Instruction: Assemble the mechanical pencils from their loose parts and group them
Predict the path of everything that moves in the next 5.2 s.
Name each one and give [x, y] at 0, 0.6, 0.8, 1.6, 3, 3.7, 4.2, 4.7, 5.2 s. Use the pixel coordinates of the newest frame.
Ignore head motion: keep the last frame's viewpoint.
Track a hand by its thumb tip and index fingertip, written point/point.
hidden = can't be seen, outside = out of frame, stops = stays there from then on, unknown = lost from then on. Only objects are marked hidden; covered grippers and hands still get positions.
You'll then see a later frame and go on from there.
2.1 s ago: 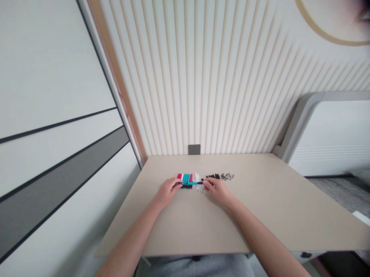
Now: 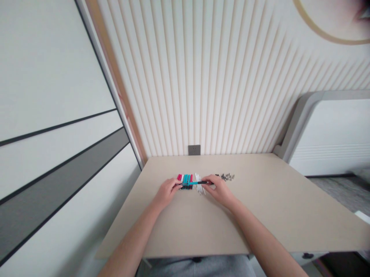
right hand: [203, 185]/[202, 182] [202, 185]/[201, 183] [203, 183]/[206, 190] [228, 177]/[226, 176] [208, 176]/[206, 176] [208, 176]/[206, 176] [204, 181]/[202, 179] [204, 181]/[203, 179] [205, 181]/[209, 194]

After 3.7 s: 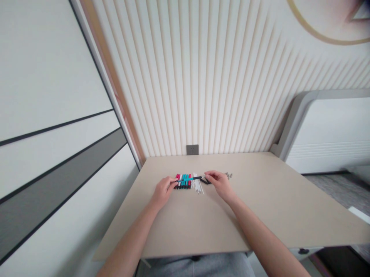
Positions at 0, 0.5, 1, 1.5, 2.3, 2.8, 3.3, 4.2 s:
small metal pencil tip: [205, 175] [202, 179] [202, 179] [203, 183] [202, 185] hidden hidden hidden
right hand: [206, 176]/[205, 175] [202, 180]/[200, 179] [202, 181]/[201, 178] [203, 181]/[207, 193] [203, 185]/[203, 190] [200, 187]/[198, 186] [203, 182]/[200, 182] [202, 183]/[199, 183]

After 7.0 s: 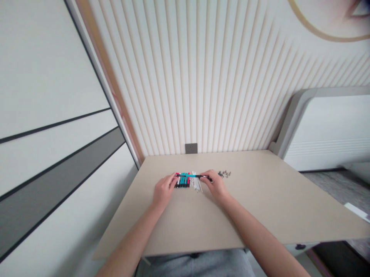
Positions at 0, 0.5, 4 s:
teal mechanical pencil with black grip: [191, 175] [187, 180] [268, 145]
right hand: [201, 178]/[200, 178] [198, 184]/[195, 183] [271, 154]/[269, 154]

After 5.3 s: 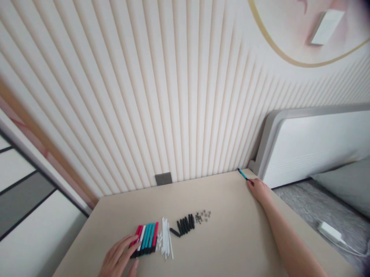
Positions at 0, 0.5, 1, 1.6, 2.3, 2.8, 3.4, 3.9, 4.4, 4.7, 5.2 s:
teal pencil barrel: hidden hidden hidden hidden [160, 275] [161, 250] [159, 251] [160, 240] [147, 227] [152, 231] [154, 231]
left hand: [134, 262]/[141, 242] [134, 232]/[138, 219] [149, 257]/[151, 226] [150, 267]/[153, 226] outside/[164, 241] [157, 255]/[162, 248] [155, 254]/[158, 250] [150, 248]/[155, 242] [138, 235]/[143, 228] [145, 236]/[149, 231] [146, 237]/[151, 232]
right hand: [248, 182]/[248, 181] [249, 184]/[250, 182] [231, 204]/[229, 197] [183, 238]/[176, 236] [171, 260]/[161, 257] [170, 252]/[165, 245] [170, 252]/[163, 246] [202, 212]/[198, 209] [167, 263]/[166, 257] [163, 256]/[163, 248] [163, 255]/[162, 252]

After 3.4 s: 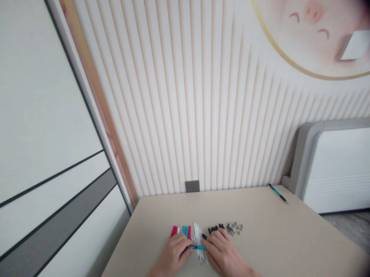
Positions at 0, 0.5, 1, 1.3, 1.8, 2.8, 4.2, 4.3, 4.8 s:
teal pencil barrel: [197, 247] [197, 237] [184, 223] [189, 228] [190, 229] [199, 236] [184, 225] [177, 220] [193, 231]
left hand: [193, 249]/[195, 247] [189, 242]/[192, 239] [178, 228]/[180, 224] [183, 231]/[186, 228] [184, 232]/[187, 229] [191, 241]/[194, 236] [181, 230]/[184, 228] [176, 226]/[180, 226] [186, 236]/[189, 232]
right hand: [207, 250]/[200, 243] [235, 220]/[231, 216] [204, 262]/[203, 256] [200, 254]/[198, 247] [200, 254]/[198, 251] [211, 237]/[213, 240] [209, 251]/[204, 248] [209, 259]/[205, 256] [212, 256]/[214, 257]

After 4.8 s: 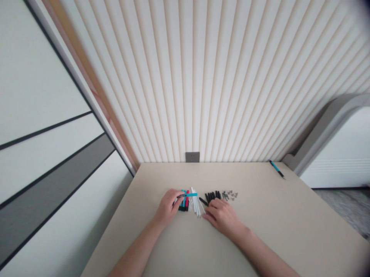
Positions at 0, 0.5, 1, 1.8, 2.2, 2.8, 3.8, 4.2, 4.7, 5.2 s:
teal pencil barrel: [189, 195] [190, 197] [190, 196] [191, 198] [192, 200] [193, 201] [191, 203] [188, 197] [186, 192] [186, 191]
white lead tube: hidden [202, 194] [210, 184] [208, 197] [206, 201] [202, 201] [204, 205] [204, 198] [201, 190] [200, 188]
right hand: [204, 215]/[207, 215] [210, 203]/[210, 209] [220, 192]/[217, 191] [214, 202]/[206, 193] [210, 204]/[204, 197] [209, 208]/[199, 198] [212, 207]/[205, 204] [214, 200]/[208, 193] [211, 203]/[207, 200] [203, 209]/[202, 208]

